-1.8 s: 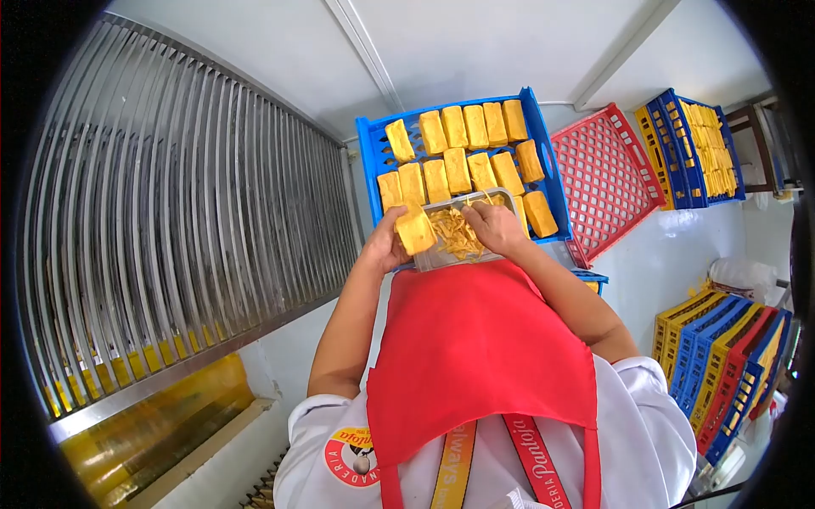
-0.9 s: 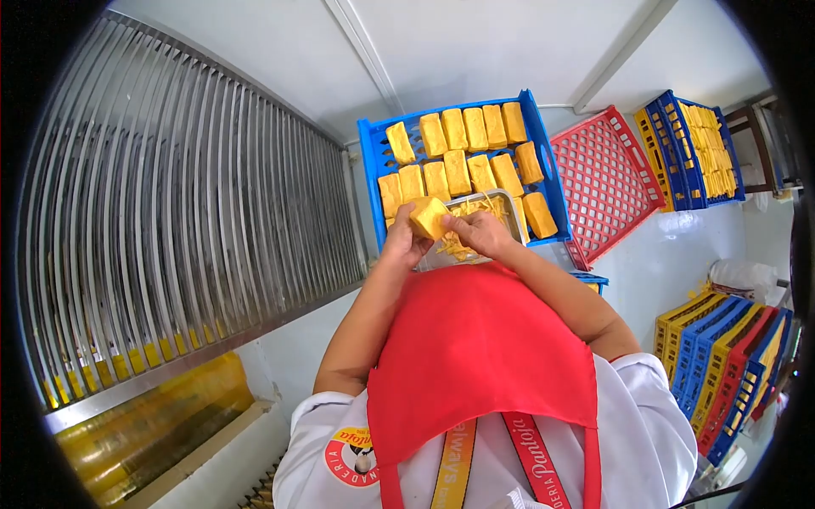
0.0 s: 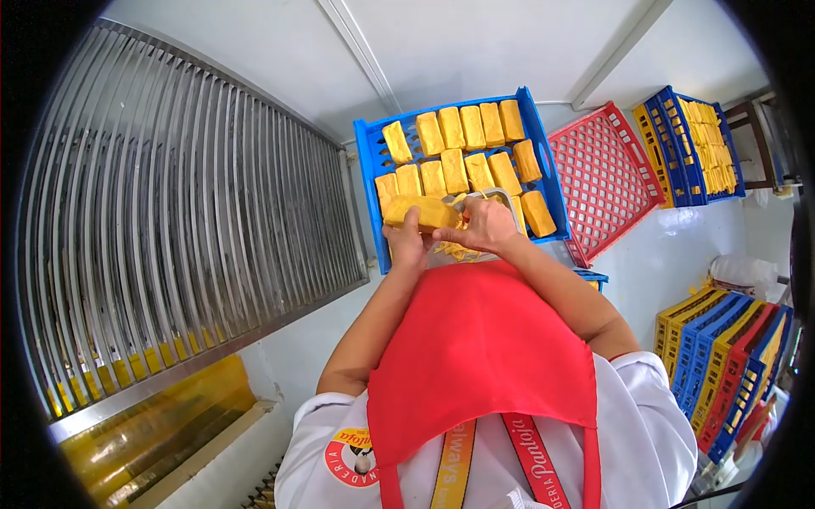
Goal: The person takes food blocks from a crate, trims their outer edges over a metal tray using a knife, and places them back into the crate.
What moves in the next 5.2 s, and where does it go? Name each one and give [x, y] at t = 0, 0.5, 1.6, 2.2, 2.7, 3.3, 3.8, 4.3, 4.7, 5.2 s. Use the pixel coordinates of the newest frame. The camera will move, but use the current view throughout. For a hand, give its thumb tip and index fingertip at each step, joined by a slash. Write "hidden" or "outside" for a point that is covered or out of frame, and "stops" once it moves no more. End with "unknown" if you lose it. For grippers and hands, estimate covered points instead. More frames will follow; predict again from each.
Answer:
orange-handled knife: [463, 218] [466, 218] [472, 237] [497, 206] [487, 163] [501, 157] [512, 209] [503, 165] [527, 194] [483, 216]
yellow food block: [422, 214] [428, 226] [373, 133] [382, 144] stops
pair of yellow food blocks: [466, 171] [466, 171] [466, 171] [466, 171] [466, 171] [475, 169] [473, 202] [476, 173] stops
left hand: [413, 207]/[402, 211] [415, 200]/[430, 208] [387, 144]/[361, 122] [439, 154]/[430, 145] [446, 164]/[441, 163] [458, 178]/[450, 161] [449, 206]/[448, 181] [459, 176]/[453, 162] [438, 132]/[415, 130] [456, 129]/[414, 112]
right hand: [436, 237]/[468, 220] [447, 250]/[470, 224] [467, 242]/[478, 239] [493, 206]/[501, 211] [493, 169]/[497, 172] [499, 162]/[500, 163] [505, 208]/[502, 196] [497, 173]/[499, 170] [517, 195]/[523, 197] [488, 220]/[489, 206]

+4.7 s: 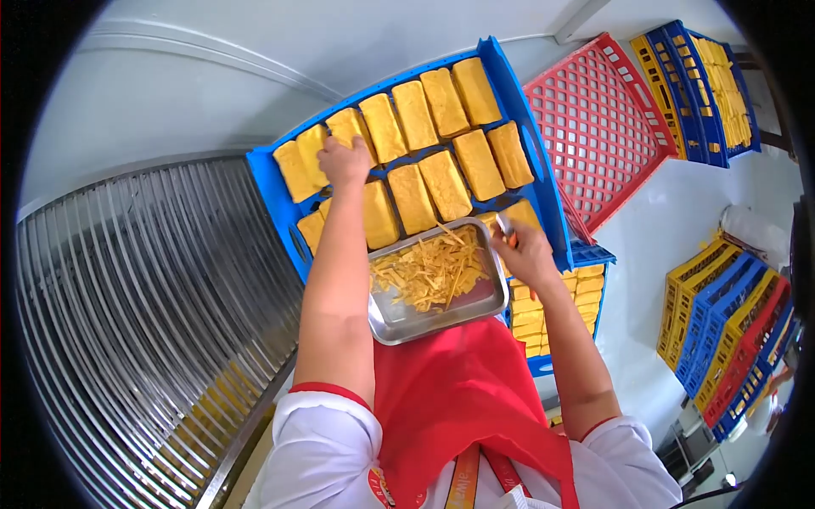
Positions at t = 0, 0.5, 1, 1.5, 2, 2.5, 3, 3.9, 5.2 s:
orange-handled knife: [508, 233] [448, 259] [477, 300] [482, 292] [424, 380] [411, 430] [407, 400] [402, 423] [395, 404]
pair of yellow food blocks: [368, 131] [375, 130] [375, 130] [368, 138] [370, 354] [372, 393] [365, 386] [371, 425] [353, 390]
left hand: [362, 138]/[331, 141] [388, 128]/[321, 116] [405, 129]/[332, 112] [387, 163]/[326, 112] [398, 401]/[309, 336] [397, 430]/[308, 397] [377, 414]/[306, 396] [375, 480]/[334, 401] [355, 413]/[345, 409]
right hand: [493, 240]/[502, 235] [454, 263]/[454, 240] [476, 308]/[479, 274] [478, 306]/[486, 283] [412, 436]/[437, 374] [395, 469]/[423, 417] [392, 426]/[434, 395] [389, 468]/[406, 412] [366, 437]/[408, 399]

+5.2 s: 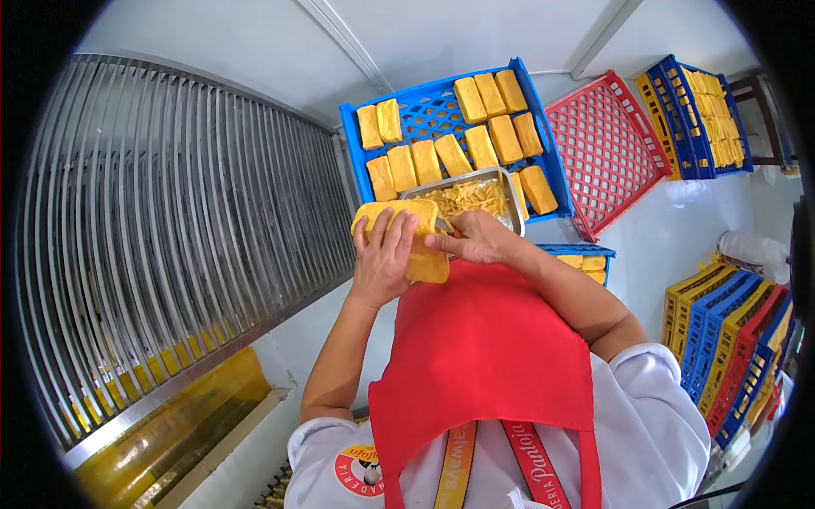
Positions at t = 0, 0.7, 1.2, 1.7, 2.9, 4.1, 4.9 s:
orange-handled knife: [450, 229] [439, 220] [437, 218] [455, 207] [435, 218] [445, 221] [451, 217]
pair of yellow food blocks: [410, 238] [420, 248] [425, 249] [411, 240] [420, 237] [413, 222] [407, 211]
left hand: [406, 262]/[415, 216] [424, 283]/[401, 208] [427, 283]/[409, 205] [417, 264]/[402, 207] [405, 200]/[435, 216] [387, 189]/[424, 197] [370, 205]/[406, 182]
right hand: [427, 243]/[454, 246] [444, 219]/[456, 228] [441, 216]/[451, 227] [446, 213]/[470, 222] [428, 230]/[451, 218] [445, 260]/[447, 222] [427, 235]/[450, 222]

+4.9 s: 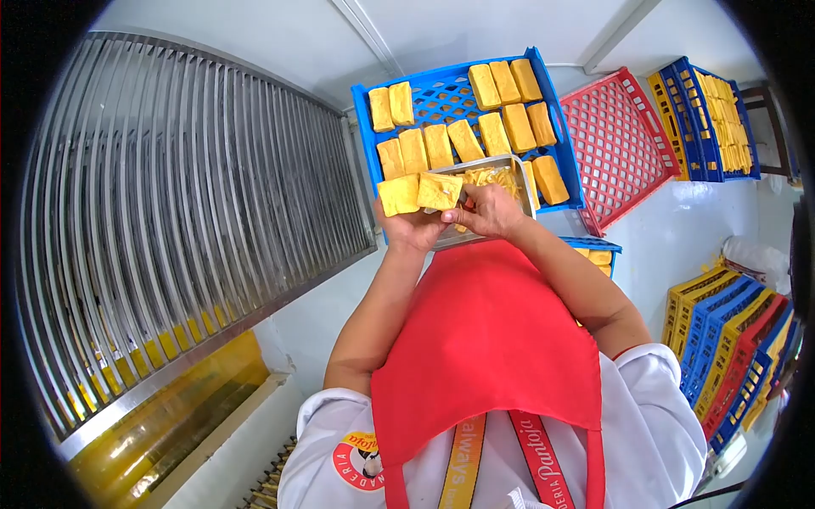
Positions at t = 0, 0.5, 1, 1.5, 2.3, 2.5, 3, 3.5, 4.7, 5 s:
orange-handled knife: [466, 201] [458, 193] [455, 206] [492, 206] [525, 213] [529, 222] [540, 194] [484, 154] [471, 203] [468, 210]
pair of yellow food blocks: [420, 193] [415, 199] [406, 194] [425, 96] [436, 103] stops
pair of yellow food blocks: [494, 84] [494, 84] [494, 84] [494, 84] [498, 77] [497, 84] [498, 92] [467, 186] [429, 187] [429, 189]
left hand: [383, 185]/[421, 163] [377, 185]/[419, 174] [383, 183]/[411, 174] [445, 99]/[394, 83] [518, 83]/[471, 72] [514, 92]/[468, 71] [511, 123]/[480, 69] [467, 226]/[452, 142] [448, 238]/[408, 150] [448, 241]/[408, 153]
right hand: [442, 218]/[464, 206] [455, 201]/[473, 203] [449, 215]/[477, 215] [491, 215]/[503, 211] [524, 219]/[528, 214] [526, 227]/[530, 223] [547, 201]/[547, 205] [494, 154]/[500, 166] [450, 234]/[475, 214] [448, 230]/[473, 224]

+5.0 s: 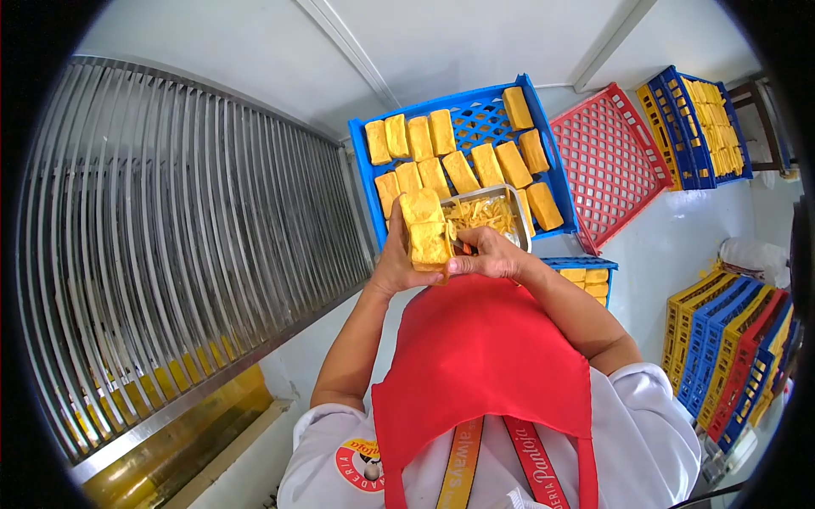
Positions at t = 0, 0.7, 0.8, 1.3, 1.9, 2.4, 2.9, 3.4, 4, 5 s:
orange-handled knife: [463, 248] [463, 258] [457, 260] [461, 242] [469, 227] [451, 234] [455, 231] [461, 234] [463, 211] [472, 206]
pair of yellow food blocks: [427, 229] [431, 235] [431, 233] [417, 226] [420, 251] [433, 255] [441, 246] [443, 235] [427, 214] [440, 228]
left hand: [446, 278]/[405, 194] [448, 279]/[407, 201] [449, 276]/[405, 199] [455, 239]/[378, 214] [421, 224]/[438, 243] [431, 217]/[458, 239] [433, 209]/[459, 233] [433, 199]/[457, 221] [391, 200]/[427, 185] [441, 223]/[421, 199]
right hand: [445, 270]/[470, 260] [444, 283]/[467, 262] [443, 280]/[467, 265] [438, 252]/[463, 255] [469, 234]/[482, 240] [450, 265]/[464, 236] [450, 255]/[468, 231] [455, 249]/[474, 240] [467, 216]/[474, 229] [458, 237]/[480, 223]

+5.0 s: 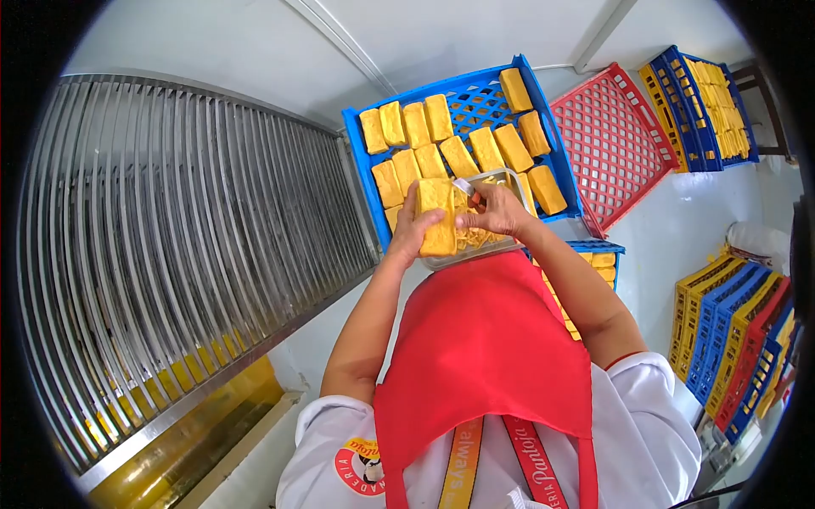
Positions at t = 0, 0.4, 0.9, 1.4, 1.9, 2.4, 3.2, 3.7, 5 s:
orange-handled knife: [469, 192] [469, 207] [448, 235] [475, 223] [482, 223] [493, 224] [496, 233] [502, 235] [459, 233]
pair of yellow food blocks: [437, 216] [439, 219] [429, 214] [427, 220] [407, 212] [425, 190] [472, 107] stops
yellow food block: [516, 90] [516, 90] [516, 90] [516, 90] [516, 90] [516, 90] [516, 90] [511, 81] [432, 222]
left hand: [436, 211]/[417, 187] [439, 212]/[428, 184] [426, 199]/[430, 191] [439, 250]/[393, 188] [385, 195]/[421, 186] [413, 170]/[448, 162] [512, 100]/[494, 71] [525, 96]/[499, 77] [431, 249]/[409, 217]
right hand: [455, 225]/[478, 210] [450, 233]/[472, 221] [438, 250]/[457, 246] [465, 215]/[477, 242] [473, 225]/[487, 224] [486, 222]/[488, 223] [497, 238]/[496, 224] [504, 238]/[506, 223] [439, 230]/[462, 251]

